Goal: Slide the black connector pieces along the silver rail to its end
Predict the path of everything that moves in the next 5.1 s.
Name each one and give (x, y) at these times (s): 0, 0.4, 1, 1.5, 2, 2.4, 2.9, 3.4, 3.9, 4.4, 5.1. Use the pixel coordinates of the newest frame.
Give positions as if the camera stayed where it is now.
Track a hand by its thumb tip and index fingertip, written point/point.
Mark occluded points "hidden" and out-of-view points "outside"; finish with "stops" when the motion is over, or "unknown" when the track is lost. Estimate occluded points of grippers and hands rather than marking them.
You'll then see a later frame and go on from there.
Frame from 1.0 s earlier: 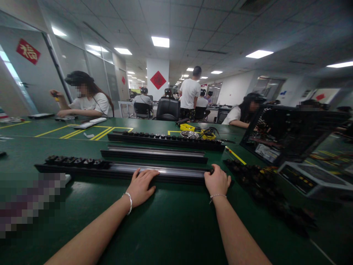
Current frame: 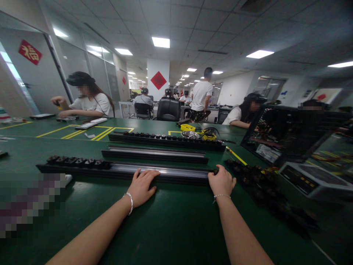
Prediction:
black connector piece: (216, 171) (218, 172) (222, 171) (222, 171) (227, 171) (231, 172) (236, 173) (241, 172) (261, 200) hidden hidden
left hand: (153, 187)/(160, 174) (153, 187)/(160, 174) (153, 186)/(160, 174) (153, 187)/(160, 174) (153, 187)/(160, 174) (153, 187)/(160, 174) (153, 187)/(160, 174) (153, 187)/(160, 174) (153, 187)/(160, 173) (127, 166)/(124, 156) (112, 165)/(107, 159)
right hand: (214, 174)/(217, 166) (214, 173)/(223, 166) (218, 173)/(225, 166) (219, 173)/(224, 167) (225, 173)/(228, 168) (227, 173)/(231, 169) (231, 174)/(235, 169) (238, 174)/(242, 168) (254, 199)/(256, 196) (244, 193)/(245, 187) (207, 174)/(207, 168)

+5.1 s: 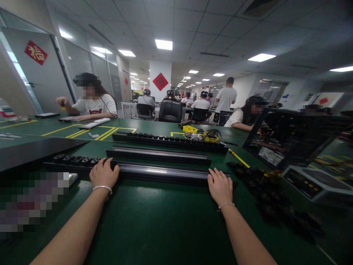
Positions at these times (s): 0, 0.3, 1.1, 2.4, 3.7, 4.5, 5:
black connector piece: (110, 163) (112, 164) (112, 165) (113, 164) (119, 165) (122, 165) (123, 164)
left hand: (117, 164)/(111, 159) (116, 164)/(112, 159) (117, 164)/(116, 162) (116, 165)/(118, 162) (124, 166)/(126, 163) (129, 167)/(130, 164) (133, 168)/(131, 161)

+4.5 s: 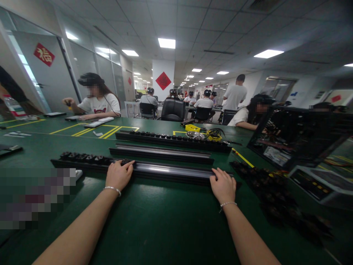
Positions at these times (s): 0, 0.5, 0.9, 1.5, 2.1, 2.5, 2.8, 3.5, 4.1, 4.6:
black connector piece: (125, 163) (126, 162) (127, 162) (129, 162) (129, 162) (131, 163) (133, 163) (137, 163) stops
left hand: (131, 165)/(132, 161) (135, 166)/(133, 159) (134, 166)/(133, 159) (137, 166)/(138, 160) (138, 166)/(138, 160) (139, 167)/(139, 161) (142, 168)/(141, 161) (144, 169)/(144, 162) (146, 170)/(147, 162) (146, 171)/(148, 163)

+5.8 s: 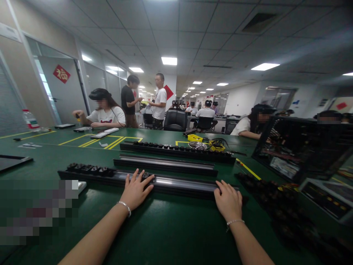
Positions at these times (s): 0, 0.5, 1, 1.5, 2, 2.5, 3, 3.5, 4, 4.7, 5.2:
black connector piece: (146, 176) (147, 176) (147, 176) (148, 176) (149, 177) (150, 177) (151, 177) (152, 178) (154, 178) stops

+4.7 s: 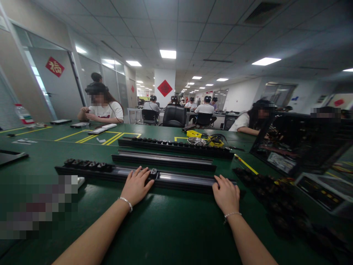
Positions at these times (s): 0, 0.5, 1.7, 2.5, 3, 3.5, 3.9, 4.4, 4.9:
black connector piece: (153, 173) (155, 174) (157, 174) (159, 174) (160, 175) (162, 175) stops
left hand: (152, 180)/(151, 171) (153, 181)/(152, 172) (153, 181)/(154, 174) (155, 182)/(155, 174) (157, 184)/(157, 174) (158, 185)/(158, 174) stops

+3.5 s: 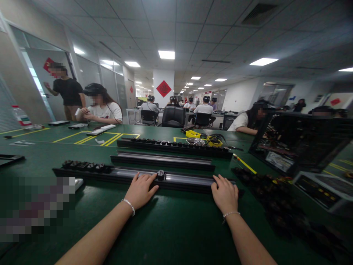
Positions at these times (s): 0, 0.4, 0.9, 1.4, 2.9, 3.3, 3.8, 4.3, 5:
black connector piece: (161, 175) (162, 175) (163, 175) (164, 176) (165, 176) (166, 175) (168, 175) (169, 175) (173, 176)

